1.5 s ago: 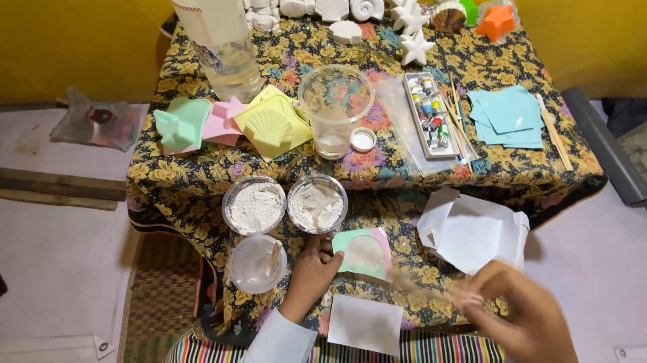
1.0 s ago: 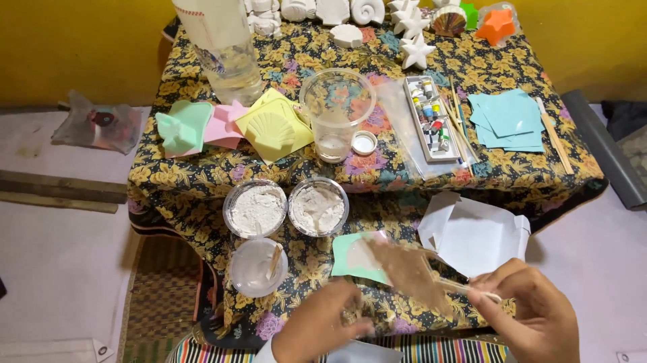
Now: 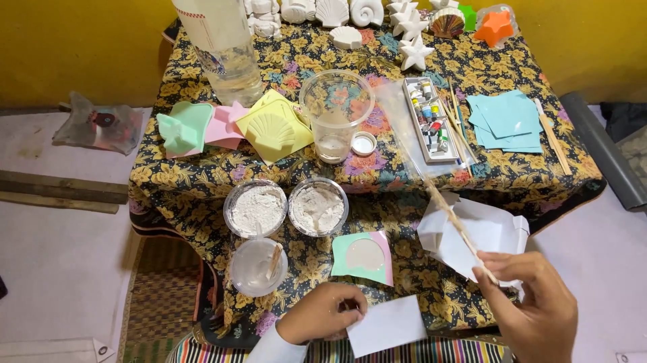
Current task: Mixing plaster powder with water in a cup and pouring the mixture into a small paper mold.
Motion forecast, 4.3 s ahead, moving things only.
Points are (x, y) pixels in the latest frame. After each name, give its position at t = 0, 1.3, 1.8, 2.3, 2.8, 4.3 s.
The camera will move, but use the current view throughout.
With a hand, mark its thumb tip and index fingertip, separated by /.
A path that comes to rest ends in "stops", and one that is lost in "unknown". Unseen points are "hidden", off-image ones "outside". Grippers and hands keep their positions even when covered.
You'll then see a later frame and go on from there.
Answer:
wooden popsicle-stick fan: (443, 206) (418, 240) (407, 281) (414, 235) (391, 307) (369, 346)
white paper card: (386, 326) (415, 359) stops
left hand: (358, 312)/(365, 314) (322, 274)/(326, 278) (323, 269)/(330, 267) (344, 261)/(336, 244) (339, 258)/(333, 242) (338, 261)/(336, 246)
right hand: (474, 285)/(488, 288) (469, 290)/(479, 286) (459, 297)/(468, 296) (469, 290)/(482, 290) (454, 306)/(461, 310) (448, 328)/(479, 339)

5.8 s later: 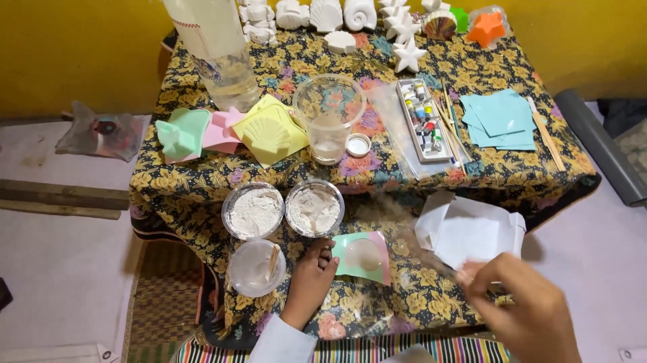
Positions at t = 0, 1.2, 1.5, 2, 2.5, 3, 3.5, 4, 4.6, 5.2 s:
wooden popsicle-stick fan: (409, 237) (444, 214) (396, 313) (382, 303) (368, 313) (388, 288) (401, 354) (372, 341) (402, 216) (402, 227)
right hand: (462, 304)/(471, 315) (467, 294)/(483, 307) (457, 306)/(472, 319) (439, 320)/(440, 324) (395, 323)/(388, 316) (430, 303)/(426, 292) (429, 332)/(430, 327) (440, 325)/(434, 315) (439, 296)/(438, 286) (454, 298)/(462, 293)

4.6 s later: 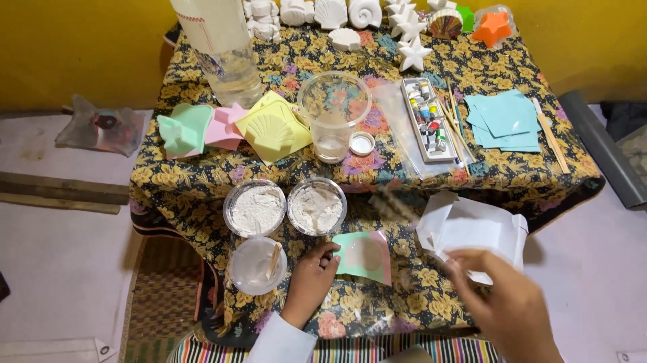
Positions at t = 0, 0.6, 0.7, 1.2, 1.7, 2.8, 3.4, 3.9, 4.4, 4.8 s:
wooden popsicle-stick fan: (404, 217) (405, 228) (390, 350) (375, 345) (408, 356) (420, 213) (387, 358) (416, 293) (437, 247) (430, 250)
right hand: (441, 298)/(440, 288) (457, 300)/(465, 295) (446, 325)/(450, 322) (447, 348)/(442, 339) outside/(427, 353) (448, 299)/(458, 295) (437, 326)/(441, 324) (451, 352)/(457, 344) (497, 235)/(505, 229) (418, 346)/(426, 349)

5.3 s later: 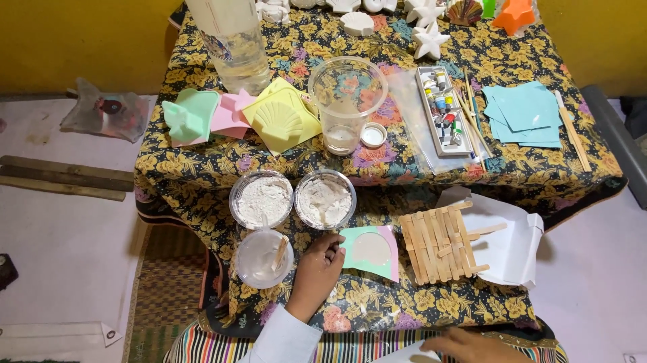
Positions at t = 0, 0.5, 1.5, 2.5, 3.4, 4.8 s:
wooden popsicle-stick fan: (438, 245) (438, 245) (438, 245) (483, 230) hidden (422, 295)
white paper card: (406, 355) (408, 358) (359, 317) stops
right hand: outside/(416, 342) (429, 362)/(416, 347) (493, 257)/(485, 228) (532, 251)/(542, 244) (486, 347)/(477, 344) (470, 347)/(471, 351)

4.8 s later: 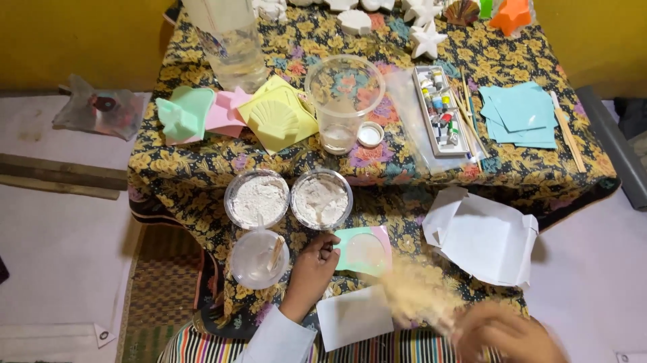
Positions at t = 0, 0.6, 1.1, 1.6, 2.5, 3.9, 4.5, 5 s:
wooden popsicle-stick fan: (417, 292) (413, 310) (465, 237) (451, 232) stops
left hand: (335, 250)/(338, 241) (336, 251)/(337, 241) (335, 251)/(338, 242) (334, 251)/(338, 243) (335, 251)/(338, 241) (329, 254)/(337, 238) (337, 268)/(341, 231) (338, 267)/(340, 228)
right hand: (463, 344)/(465, 348) (458, 328)/(457, 320) (516, 222)/(525, 215) (506, 226)/(523, 210) (385, 317)/(390, 318) (394, 257)/(382, 246) (382, 260)/(383, 248) (380, 259)/(381, 249)

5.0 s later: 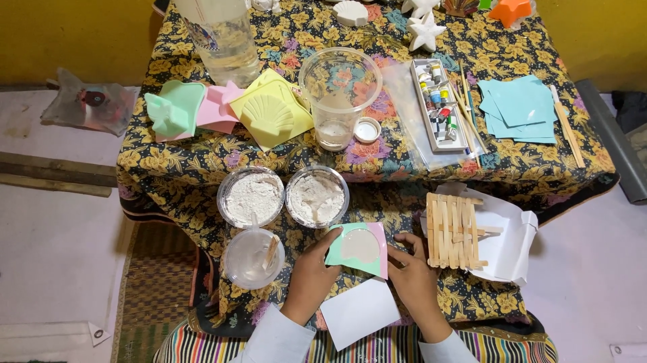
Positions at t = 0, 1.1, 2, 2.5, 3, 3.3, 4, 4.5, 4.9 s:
green and pink paper mold with round cavity: (358, 248) (358, 249) (358, 249) (358, 249) (357, 248) (358, 249) (358, 248) (370, 263) (386, 271)
left hand: (338, 267)/(340, 227) (338, 268)/(338, 224) (338, 267)/(338, 225) (338, 267)/(338, 224) (337, 267)/(337, 223) (336, 267)/(336, 222) (333, 247)/(335, 245) (343, 264)/(347, 265) (355, 270)/(363, 247)
right hand: (380, 258)/(381, 248) (379, 259)/(380, 245) (378, 259)/(379, 246) (383, 260)/(380, 245) (379, 260)/(380, 244) (396, 262)/(384, 244) (388, 254)/(383, 250) (402, 268)/(392, 265) (422, 271)/(413, 276)

